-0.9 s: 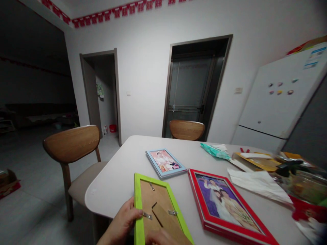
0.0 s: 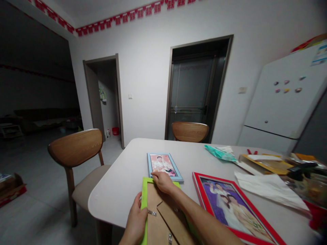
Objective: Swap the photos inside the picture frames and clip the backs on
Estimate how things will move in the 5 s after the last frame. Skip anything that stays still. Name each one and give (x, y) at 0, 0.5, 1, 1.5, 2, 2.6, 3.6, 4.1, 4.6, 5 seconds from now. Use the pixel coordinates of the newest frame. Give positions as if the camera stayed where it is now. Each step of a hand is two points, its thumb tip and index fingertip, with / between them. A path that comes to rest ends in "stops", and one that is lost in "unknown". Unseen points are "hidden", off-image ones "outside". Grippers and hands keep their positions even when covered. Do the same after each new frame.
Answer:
green picture frame: (166, 214) (170, 219) (172, 222) (173, 221) (171, 221) (172, 222) (173, 221) (170, 223) stops
larger brown backing board with stand: (165, 216) (169, 219) (171, 223) (172, 222) (170, 221) (170, 223) (173, 222) (166, 222) (137, 201) (126, 202)
left hand: (148, 208)/(145, 191) (153, 217)/(149, 195) (152, 225)/(149, 197) (151, 224)/(150, 198) (150, 224)/(149, 198) (149, 224)/(148, 198) (153, 221)/(152, 197) unknown
right hand: (153, 176)/(153, 172) (182, 207)/(176, 201) (185, 205)/(181, 207) (156, 210)/(156, 212) outside (168, 193)/(166, 195) (178, 218)/(175, 211) (181, 224)/(172, 206) (152, 204)/(149, 189) (134, 207)/(132, 197)

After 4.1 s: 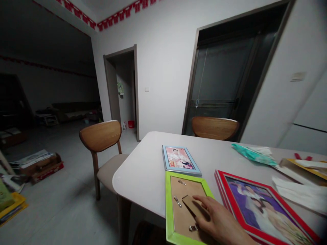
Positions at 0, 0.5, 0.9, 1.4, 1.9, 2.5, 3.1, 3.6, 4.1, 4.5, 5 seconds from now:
larger brown backing board with stand: (191, 208) (165, 182) (150, 183) (145, 188) stops
photo of woman in yellow dress with paper insert: hidden (193, 206) (193, 206) (193, 206) (194, 203) (172, 185) (168, 198) (168, 197) (163, 194) (162, 172) (198, 195)
right hand: (201, 215)/(192, 197) (172, 191)/(169, 178) (153, 191)/(151, 183) (204, 199)/(202, 188) (214, 196)/(210, 180) (211, 192)/(211, 176) (208, 203)/(204, 191) (184, 197)/(177, 188) unknown

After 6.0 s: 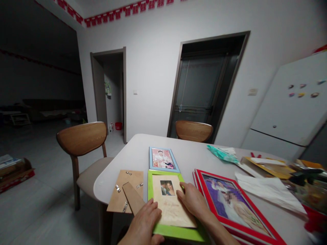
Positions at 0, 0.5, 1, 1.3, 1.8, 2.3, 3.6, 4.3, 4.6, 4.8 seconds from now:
green picture frame: (172, 205) (172, 205) (172, 205) (172, 205) (167, 199) (167, 200) (166, 199) stops
larger brown backing board with stand: (127, 192) (126, 191) (153, 194) (172, 202) (168, 198) (166, 198) (165, 198) (164, 198) (162, 198) (160, 195)
left hand: (158, 242)/(163, 215) (114, 212)/(120, 195) (147, 215)/(147, 197) (163, 228)/(165, 212) (156, 236)/(159, 221) (158, 235)/(159, 216) (156, 233)/(157, 206) (156, 233)/(157, 209) (155, 234)/(155, 207) (155, 234)/(156, 206)
right hand: (180, 190)/(180, 187) (136, 213)/(137, 201) (170, 212)/(163, 201) (187, 221)/(179, 209) (180, 207)/(174, 198) (177, 196)/(175, 197) (168, 218)/(165, 220) (174, 219)/(165, 222) (159, 196)/(155, 198) (153, 194)/(153, 201)

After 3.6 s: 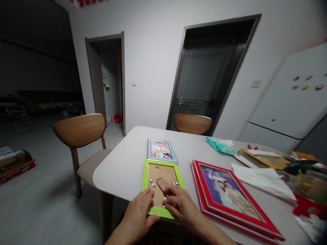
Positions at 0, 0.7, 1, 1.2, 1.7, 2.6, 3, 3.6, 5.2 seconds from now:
green picture frame: (164, 188) (164, 188) (163, 188) (162, 187) (161, 188) (164, 181) (189, 173) (234, 189) (231, 185)
light blue picture frame: (161, 150) (161, 150) (161, 150) (161, 150) (161, 150) (161, 150) (161, 150) (161, 150) (154, 171)
larger brown backing board with stand: (163, 186) (164, 186) (163, 186) (163, 185) (163, 189) (162, 180) (165, 170) hidden hidden
photo of woman in yellow dress with paper insert: hidden hidden hidden hidden hidden hidden (187, 170) (231, 187) (229, 185)
left hand: (154, 218)/(155, 194) (154, 218)/(155, 197) (153, 218)/(153, 194) (153, 219)/(154, 194) (152, 221)/(153, 196) (159, 211)/(165, 196) (180, 182)/(172, 172) (214, 205)/(213, 187) (154, 187)/(146, 169)
right hand: (166, 204)/(163, 206) (171, 205)/(163, 208) (157, 184)/(153, 186) (152, 183)/(151, 189) (159, 168)/(159, 171) (183, 168)/(179, 166) (185, 178)/(184, 171) (247, 184)/(239, 176) unknown

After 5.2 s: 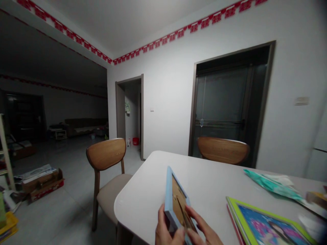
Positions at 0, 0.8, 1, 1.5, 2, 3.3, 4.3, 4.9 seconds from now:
light blue picture frame: (178, 206) (191, 228) (190, 225) (189, 226) (189, 226) (188, 224) (193, 225) (192, 223)
smaller brown backing board with stand: (180, 206) (190, 225) (189, 222) (188, 222) (188, 222) (188, 222) (150, 211) (144, 207)
pink portrait photo with paper insert: (184, 179) (184, 179) (184, 179) (184, 179) (184, 179) (184, 179) (184, 179) (170, 201)
left hand: (179, 229)/(168, 202) outside/(176, 238) outside/(179, 244) outside/(178, 238) outside/(177, 235) outside/(176, 230) (143, 212)/(143, 200) (165, 209)/(165, 195)

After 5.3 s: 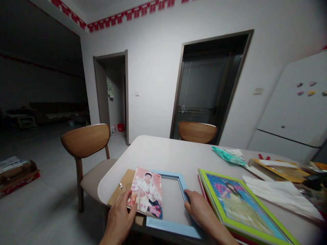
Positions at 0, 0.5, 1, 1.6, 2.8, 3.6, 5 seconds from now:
smaller brown backing board with stand: (125, 191) (125, 191) (125, 191) (125, 191) (125, 191) (130, 190) (166, 196)
pink portrait photo with paper insert: (147, 193) (149, 194) (151, 177) (175, 197) (170, 198) (173, 199) hidden
left hand: (133, 202)/(133, 192) (144, 216)/(146, 196) (149, 186)/(150, 179) (166, 238)/(166, 209) (160, 236)/(164, 210) (126, 208)/(124, 192) (160, 229)/(160, 208)
right hand: (188, 202)/(184, 192) (164, 195)/(163, 181) (167, 184)/(169, 177) (186, 188)/(179, 178) (177, 196)/(176, 197) (140, 206)/(137, 188) (179, 192)/(175, 192)

